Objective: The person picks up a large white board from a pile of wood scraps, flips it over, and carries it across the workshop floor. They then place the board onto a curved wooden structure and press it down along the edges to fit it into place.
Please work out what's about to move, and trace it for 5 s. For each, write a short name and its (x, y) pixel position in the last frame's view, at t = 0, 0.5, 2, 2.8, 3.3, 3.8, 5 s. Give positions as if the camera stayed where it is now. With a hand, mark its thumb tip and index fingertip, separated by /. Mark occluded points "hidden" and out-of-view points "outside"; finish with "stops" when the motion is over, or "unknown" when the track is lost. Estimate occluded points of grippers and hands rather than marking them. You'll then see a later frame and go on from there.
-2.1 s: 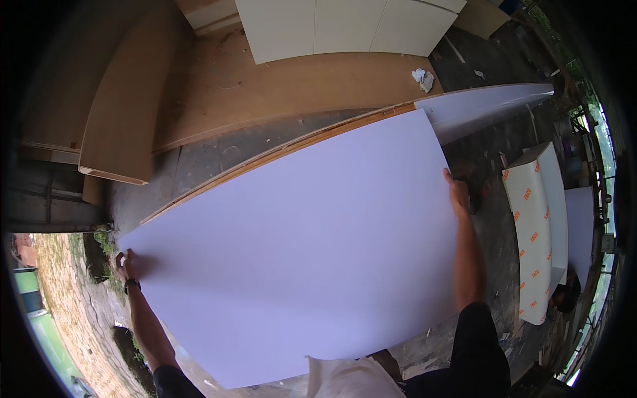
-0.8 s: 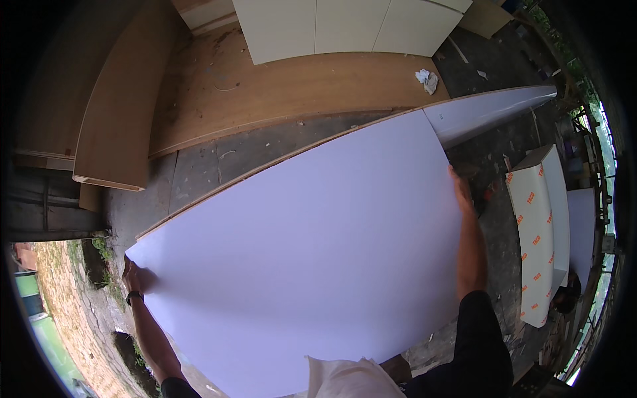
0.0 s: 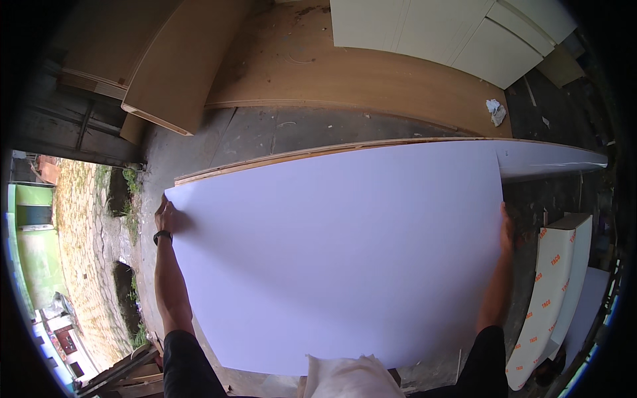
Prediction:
large white laminate sheet: (338, 254) (337, 254) (328, 250) (354, 247) (353, 244) (378, 241) (384, 241)
left hand: (168, 202)/(163, 194) (167, 195)/(163, 188) (176, 184)/(172, 173) (181, 178)/(182, 182) (411, 143)/(410, 133) (411, 140)/(410, 137) (409, 137)/(402, 137)
right hand: (503, 202)/(496, 204) (507, 204)/(499, 205) (511, 202)/(506, 205) (506, 202)/(502, 207) (497, 200)/(490, 215) stops

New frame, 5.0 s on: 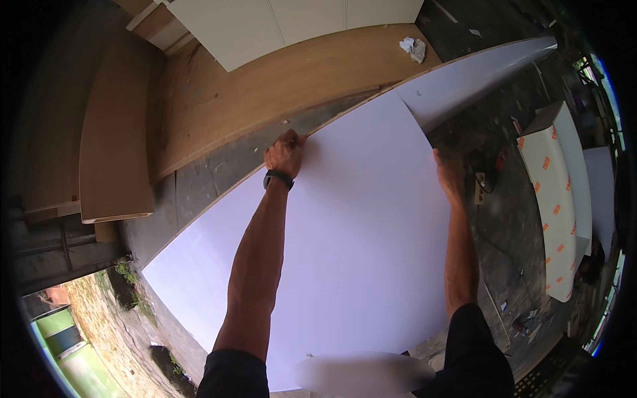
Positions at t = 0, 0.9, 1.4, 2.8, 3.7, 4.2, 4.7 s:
large white laminate sheet: (323, 249) (319, 244) (312, 250) (301, 260) (274, 272) (250, 283) (251, 284)
left hand: (301, 139)/(298, 141) (301, 139)/(299, 143) (306, 137)/(303, 140) (310, 139)/(303, 148) (209, 207)/(203, 216) (206, 209)/(206, 212) (183, 235)/(182, 237)
right hand: (433, 147)/(438, 171) (391, 92)/(395, 89) (374, 100)/(376, 93) (323, 135)/(331, 127) (306, 112)/(331, 117) (210, 208)/(224, 198) (214, 208)/(226, 195)

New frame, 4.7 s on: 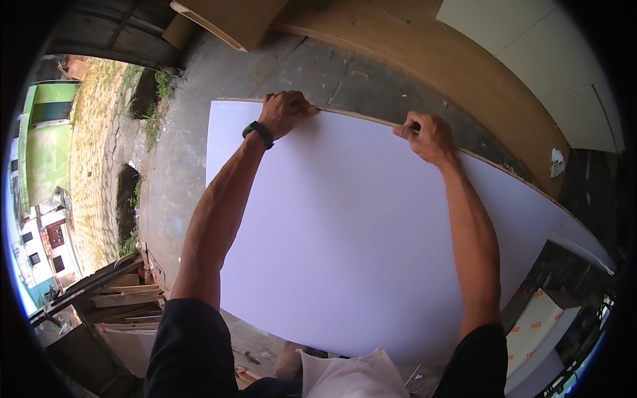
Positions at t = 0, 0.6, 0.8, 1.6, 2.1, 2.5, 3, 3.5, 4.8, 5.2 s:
large white laminate sheet: (353, 229) (328, 228) (333, 220) (323, 213) (315, 215) (353, 225) (382, 236) (429, 239) (455, 248) (457, 243)
left hand: (318, 110)/(308, 110) (323, 110)/(309, 110) (289, 101)/(280, 99) (232, 97)/(233, 98) (227, 94)/(233, 97) (316, 81)/(306, 97) (344, 82)/(323, 107) (465, 135)/(439, 137) (508, 169)/(478, 163) (539, 206)/(524, 173)
right hand: (393, 129)/(414, 131) (347, 115)/(364, 118) (352, 112)/(370, 116) (342, 118)/(366, 119) (343, 118)/(367, 123) (342, 119)/(362, 121) (526, 160)/(526, 177) (533, 154)/(525, 175) (549, 200)/(551, 198) (549, 197)/(551, 193)

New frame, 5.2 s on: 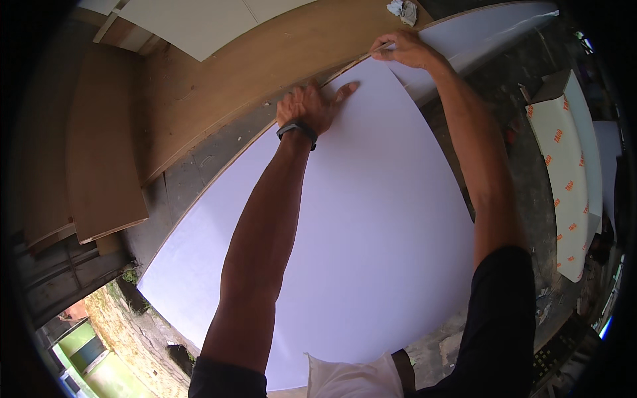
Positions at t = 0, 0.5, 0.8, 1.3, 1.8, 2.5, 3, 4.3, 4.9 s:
large white laminate sheet: (323, 224) (332, 218) (328, 218) (311, 196) (315, 205) (310, 200) (281, 223) (262, 231) (240, 248)
left hand: (351, 90)/(309, 91) (337, 75)/(312, 93) (335, 75)/(310, 91) (336, 74)/(311, 89) (336, 76)/(311, 95) (335, 81)/(313, 104) (337, 86)/(326, 104) (212, 167)/(222, 194) (205, 178)/(217, 194)
right hand: (372, 58)/(375, 51) (367, 61)/(371, 50) (365, 57)/(372, 47) (365, 58)/(374, 52) (368, 60)/(374, 54) (367, 63)/(373, 59) (323, 53)/(347, 60) (322, 66)/(345, 75) (215, 159)/(249, 164)

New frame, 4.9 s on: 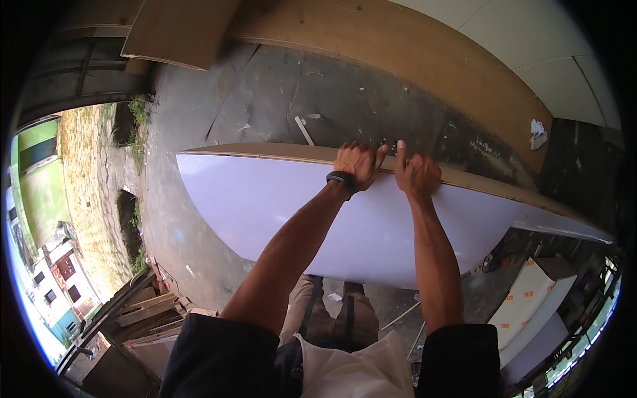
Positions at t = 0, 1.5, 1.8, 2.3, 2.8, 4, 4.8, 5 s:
large white laminate sheet: (358, 219) (299, 206) (289, 207) (277, 204) (264, 206) (289, 206) (297, 208) (314, 213)
left hand: (383, 148)/(369, 160) (271, 130)/(265, 148) (265, 125)/(265, 147) (213, 127)/(212, 147) (215, 128)/(215, 146) (192, 130)/(203, 142) (188, 142)/(194, 148) (195, 142)/(181, 139)
right hand: (401, 143)/(411, 166) (318, 139)/(330, 152) (282, 132)/(289, 149) (283, 131)/(294, 151) (241, 136)/(258, 151) (315, 133)/(337, 153) (315, 136)/(334, 154) (311, 136)/(329, 157)

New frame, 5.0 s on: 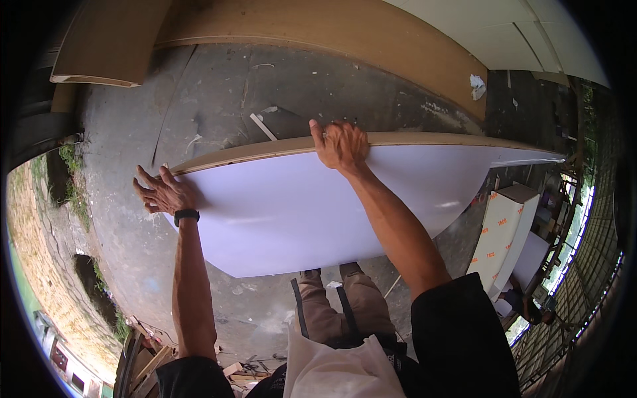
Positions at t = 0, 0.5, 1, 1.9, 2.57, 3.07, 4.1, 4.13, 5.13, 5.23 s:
large white laminate sheet: (338, 204) (364, 202) (403, 194) (430, 191) (451, 190) (458, 193) stops
left hand: (163, 166)/(141, 168) (309, 125)/(303, 139) (293, 115)/(278, 131) (465, 144)/(462, 134) (479, 141)/(463, 136) (470, 166)/(464, 135) (471, 164)/(465, 136) (471, 164)/(465, 136) (472, 176)/(483, 136) (472, 176)/(484, 136)
right hand: (314, 124)/(333, 144) (315, 119)/(322, 136) (472, 134)/(470, 138) (486, 120)/(473, 129) (478, 149)/(476, 138) (480, 146)/(478, 136) stops

